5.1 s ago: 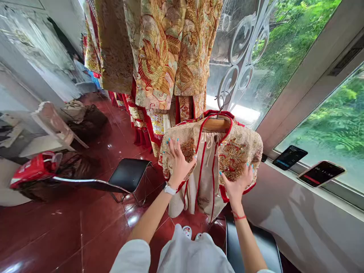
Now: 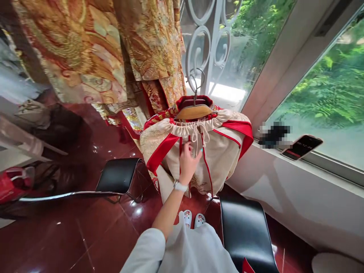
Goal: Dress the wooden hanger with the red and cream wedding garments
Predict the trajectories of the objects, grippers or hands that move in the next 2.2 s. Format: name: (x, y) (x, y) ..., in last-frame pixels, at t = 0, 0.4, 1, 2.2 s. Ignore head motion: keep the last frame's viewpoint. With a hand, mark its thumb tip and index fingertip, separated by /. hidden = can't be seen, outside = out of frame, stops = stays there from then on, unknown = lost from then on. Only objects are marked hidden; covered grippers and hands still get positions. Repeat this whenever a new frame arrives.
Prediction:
left hand: (197, 152)/(193, 147) (194, 201)/(195, 205) (192, 152)/(199, 139) (197, 140)/(199, 140)

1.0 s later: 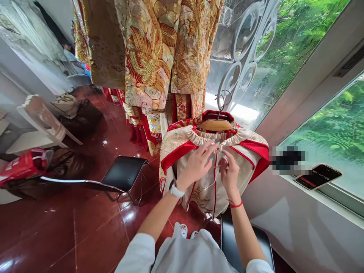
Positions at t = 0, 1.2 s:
left hand: (209, 160)/(218, 149) (214, 150)/(215, 150)
right hand: (223, 160)/(220, 154) (221, 149)/(219, 152)

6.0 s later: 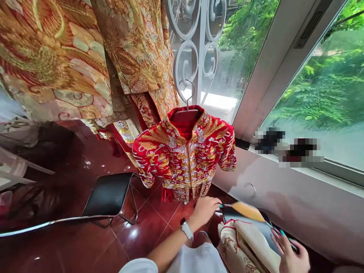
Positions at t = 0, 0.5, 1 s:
left hand: (214, 200)/(219, 200) (189, 144)/(187, 145) (193, 181)/(193, 188)

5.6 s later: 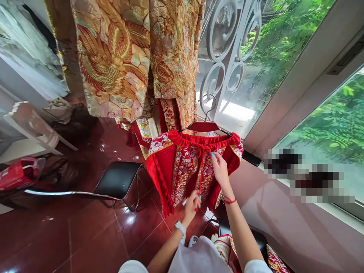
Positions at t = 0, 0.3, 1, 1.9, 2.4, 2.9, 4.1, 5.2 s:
red skirt with embroidered panels: (193, 165) (193, 165) (197, 163) (194, 160) (193, 164) (196, 162) (183, 179) (187, 224)
left hand: (201, 195)/(203, 197) (192, 209)/(192, 209) (174, 189)/(173, 196) (198, 162)/(200, 162) (182, 165)/(186, 164) (176, 141)/(173, 128) (151, 137)/(150, 134) (183, 220)/(190, 211)
right hand: (212, 155)/(209, 156) (206, 154)/(212, 162) (232, 174)/(233, 171) (203, 162)/(201, 170) (203, 185)/(204, 193) (226, 139)/(233, 128) (221, 162)/(220, 163) (193, 201)/(196, 202)

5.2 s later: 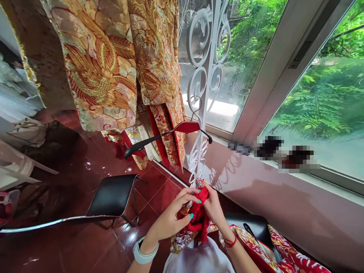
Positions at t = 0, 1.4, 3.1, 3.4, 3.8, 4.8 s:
red skirt with embroidered panels: (196, 218) (207, 207) (188, 177) (191, 169) (198, 168) (205, 170)
dark red wooden hanger with black arms: (188, 127) (188, 127) (188, 127) (188, 127) (199, 127) (196, 125)
left hand: (192, 214)/(197, 205) (157, 201)/(161, 192) unknown
right hand: (198, 197)/(201, 197) (257, 193)/(244, 172) (224, 143)/(215, 123) (227, 140)/(216, 125) (231, 142)/(218, 126) (249, 138)/(245, 131)

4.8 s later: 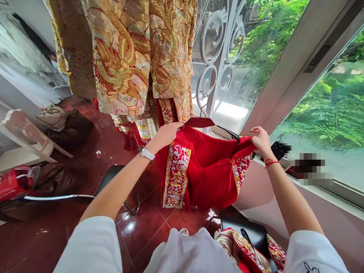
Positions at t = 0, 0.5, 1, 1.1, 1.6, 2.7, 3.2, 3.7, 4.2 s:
red skirt with embroidered panels: (205, 167) (203, 163) (199, 161) (202, 164) (197, 163) (199, 156) (197, 157) (197, 159) (195, 160)
left hand: (176, 130)/(184, 124) (173, 131)/(184, 125) (175, 135)/(185, 126) (176, 135)/(186, 125) (183, 141)/(184, 126) (184, 193)/(187, 184) (188, 186)/(191, 176) (197, 182)/(187, 166) (185, 184)/(187, 191)

